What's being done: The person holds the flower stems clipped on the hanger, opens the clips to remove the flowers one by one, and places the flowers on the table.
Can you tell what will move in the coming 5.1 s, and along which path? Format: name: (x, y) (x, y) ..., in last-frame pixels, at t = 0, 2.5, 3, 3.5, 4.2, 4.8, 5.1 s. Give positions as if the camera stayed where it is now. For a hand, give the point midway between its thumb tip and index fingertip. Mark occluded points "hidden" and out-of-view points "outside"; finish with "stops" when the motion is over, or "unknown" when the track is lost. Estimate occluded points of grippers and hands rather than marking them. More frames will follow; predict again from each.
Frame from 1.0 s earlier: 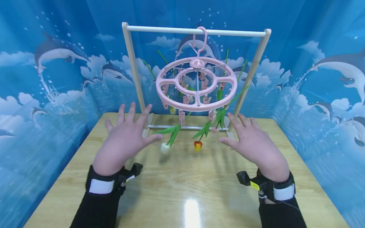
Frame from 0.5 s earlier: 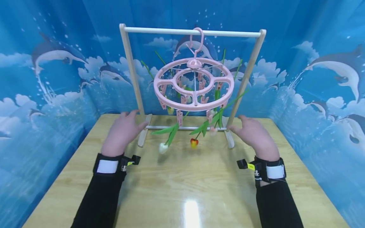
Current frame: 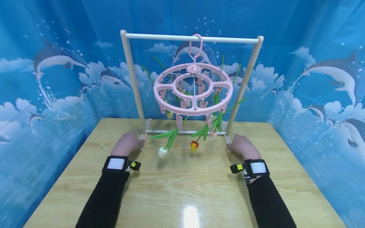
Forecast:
pink round clip hanger: (193, 87) (193, 96) stops
red and yellow tulip: (209, 125) (209, 125) (209, 125) (209, 125) (209, 125) (202, 138) (201, 137)
left hand: (140, 143) (136, 156) (132, 150) (152, 144) (192, 143) (194, 140) (196, 140)
right hand: (229, 147) (234, 159) (231, 149) (227, 137) (210, 139) (198, 137) (194, 134)

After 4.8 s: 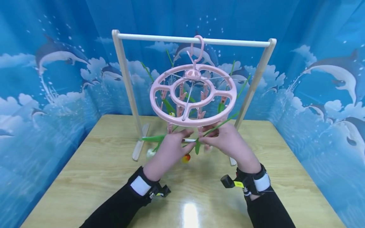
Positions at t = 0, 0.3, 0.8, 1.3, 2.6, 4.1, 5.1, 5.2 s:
red and yellow tulip: (202, 136) (201, 134) (201, 134) (201, 135) (191, 143) (193, 145) (191, 143) (190, 143)
left hand: (195, 137) (196, 137) (196, 138) (191, 140) (190, 146) (188, 148) (184, 147) (184, 147)
right hand: (199, 134) (195, 131) (193, 134) (212, 129) (201, 138) (203, 136) (210, 142) (210, 143)

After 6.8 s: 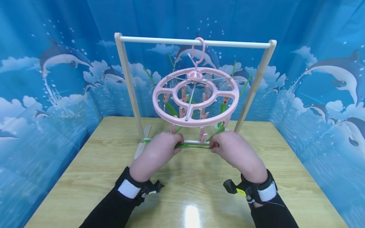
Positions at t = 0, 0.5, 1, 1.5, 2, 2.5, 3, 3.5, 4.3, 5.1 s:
red and yellow tulip: (190, 146) (190, 149) (188, 150) (188, 153) (186, 156) (186, 157) (186, 159) (186, 161) stops
left hand: (182, 149) (182, 151) (181, 152) (181, 154) (180, 156) (179, 155) (178, 156) stops
right hand: (209, 152) (208, 153) (206, 154) (206, 156) (204, 157) (204, 157) (206, 159) (205, 162) stops

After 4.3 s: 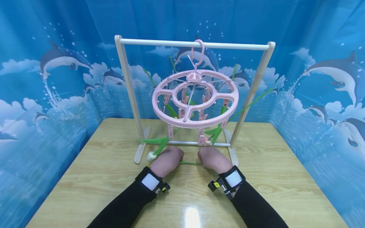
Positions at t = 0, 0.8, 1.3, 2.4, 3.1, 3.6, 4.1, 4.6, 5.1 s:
left hand: (179, 160) (178, 160) (180, 160) (191, 158) (180, 128) (175, 123) (181, 124) (183, 125) (176, 123)
right hand: (204, 164) (204, 163) (204, 165) (192, 168) (186, 156) (188, 143) (199, 128) (202, 125) (204, 123)

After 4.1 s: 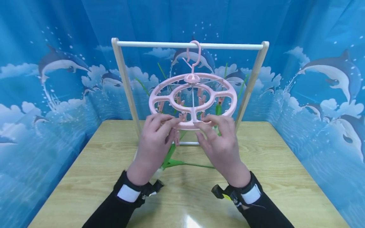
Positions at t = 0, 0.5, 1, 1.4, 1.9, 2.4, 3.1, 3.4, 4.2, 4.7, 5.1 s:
white tulip: (173, 146) (173, 146) (173, 146) (173, 146) (173, 146) (173, 146) (173, 146) (187, 151) (182, 147) (177, 144) (179, 147)
left hand: (178, 124) (180, 125) (173, 122) (169, 120) (172, 121) (178, 125) (186, 134) (189, 146) (184, 148) (174, 148) (176, 148)
right hand: (196, 127) (198, 124) (200, 122) (205, 120) (203, 121) (202, 122) (198, 124) stops

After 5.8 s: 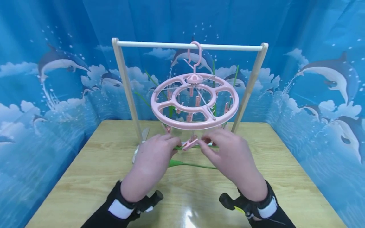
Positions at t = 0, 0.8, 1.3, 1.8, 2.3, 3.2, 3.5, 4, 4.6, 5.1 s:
right hand: (199, 140) (194, 139) (198, 137) (197, 131) (204, 138) (203, 145) (202, 145) stops

